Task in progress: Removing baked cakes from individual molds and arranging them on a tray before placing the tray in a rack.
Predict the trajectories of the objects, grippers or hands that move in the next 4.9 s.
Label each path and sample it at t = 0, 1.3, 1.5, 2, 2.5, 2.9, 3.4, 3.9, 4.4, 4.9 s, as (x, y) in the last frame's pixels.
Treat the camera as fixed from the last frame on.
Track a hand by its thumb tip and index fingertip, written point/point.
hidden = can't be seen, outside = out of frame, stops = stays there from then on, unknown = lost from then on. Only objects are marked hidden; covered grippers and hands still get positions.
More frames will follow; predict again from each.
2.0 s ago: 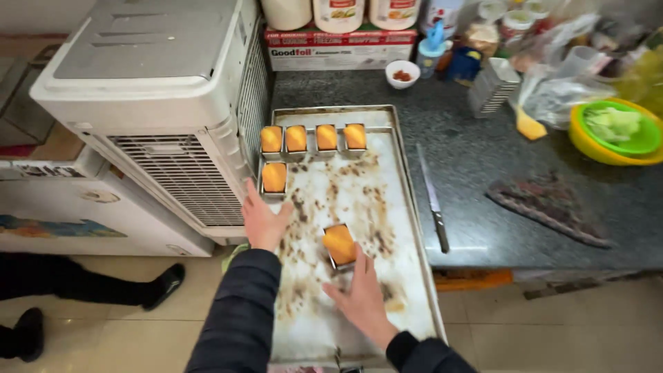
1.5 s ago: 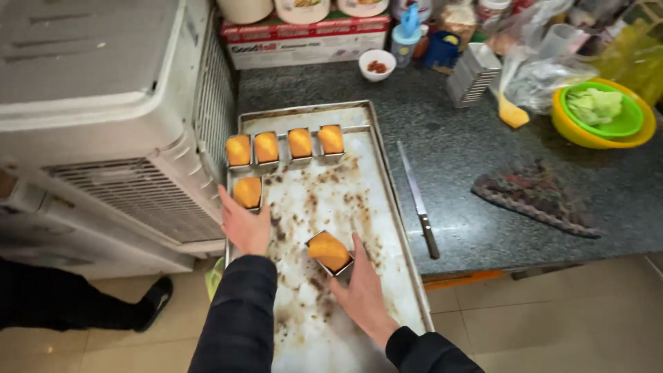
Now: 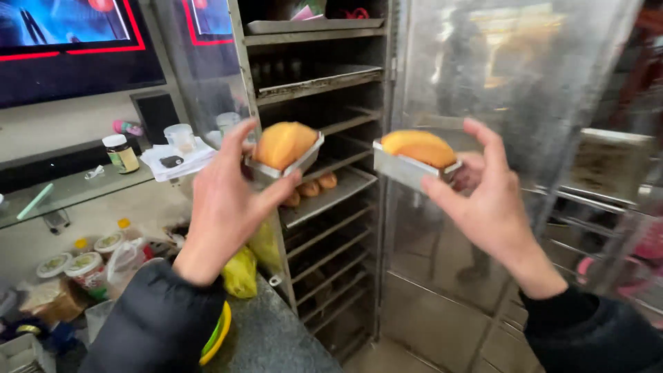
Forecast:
golden cake in metal mold: (416, 157) (287, 76) (280, 74) (271, 72) stops
golden cake in metal mold: (286, 150) (262, 74) (256, 75) hidden hidden hidden hidden hidden hidden hidden
left hand: (294, 176)/(256, 123) (295, 80)/(276, 82) (285, 79)/(266, 88) (321, 135)/(310, 115) outside outside outside outside outside outside
right hand: (427, 182)/(465, 124) (305, 88)/(310, 77) (292, 76)/(292, 78) (308, 152)/(291, 138) outside outside outside outside outside outside

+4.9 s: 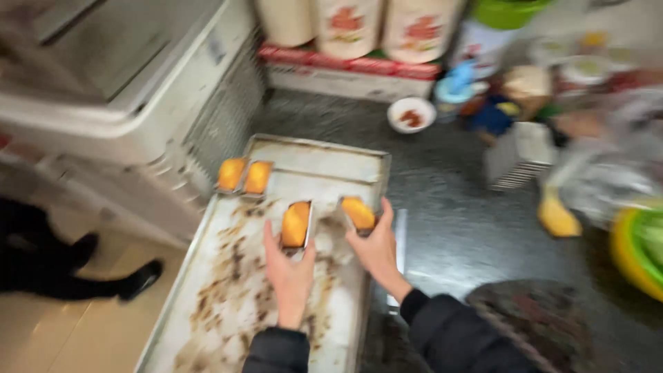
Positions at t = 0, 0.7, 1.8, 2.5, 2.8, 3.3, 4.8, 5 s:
golden cake in metal mold: (295, 225) outside hidden hidden hidden hidden hidden hidden
golden cake in metal mold: (358, 214) outside hidden hidden hidden hidden hidden hidden
left hand: (311, 242)/(268, 222) outside unknown
right hand: (350, 230)/(385, 198) outside unknown

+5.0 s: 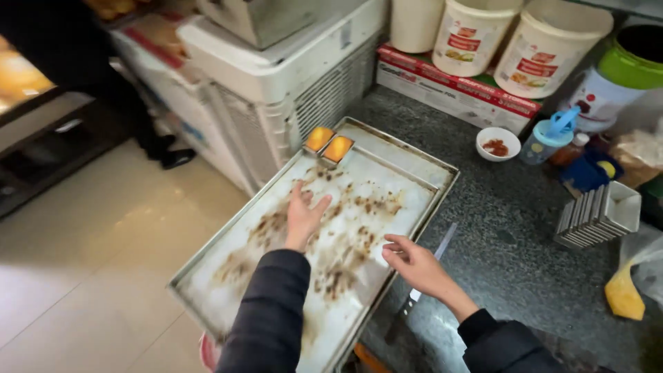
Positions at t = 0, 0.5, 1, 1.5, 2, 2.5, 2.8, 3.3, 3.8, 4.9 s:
golden cake in metal mold: (337, 150) (338, 147) (371, 176) (380, 180) (449, 260) outside hidden hidden hidden hidden
golden cake in metal mold: (318, 139) (318, 139) (318, 139) (323, 151) (392, 228) outside hidden hidden hidden hidden
left hand: (329, 199)/(300, 184) (349, 169)/(319, 146) (330, 163)/(303, 127) (330, 168)/(303, 140) (389, 245)/(369, 218) outside unknown
right hand: (385, 254)/(385, 237) (384, 230)/(393, 215) (350, 198)/(396, 177) (368, 196)/(409, 176) (444, 277)/(495, 264) outside unknown

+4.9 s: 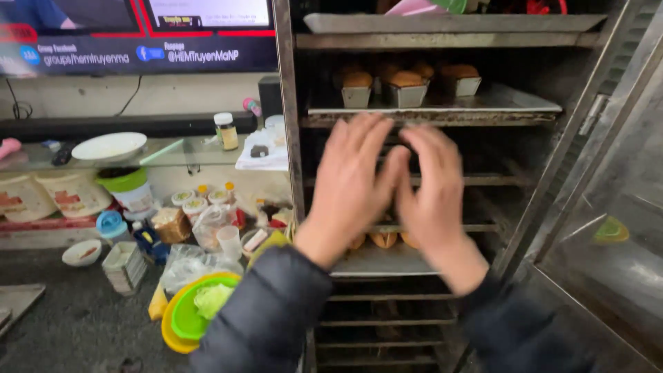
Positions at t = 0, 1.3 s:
left hand: (405, 158)/(390, 124) outside
right hand: (392, 164)/(403, 136) outside

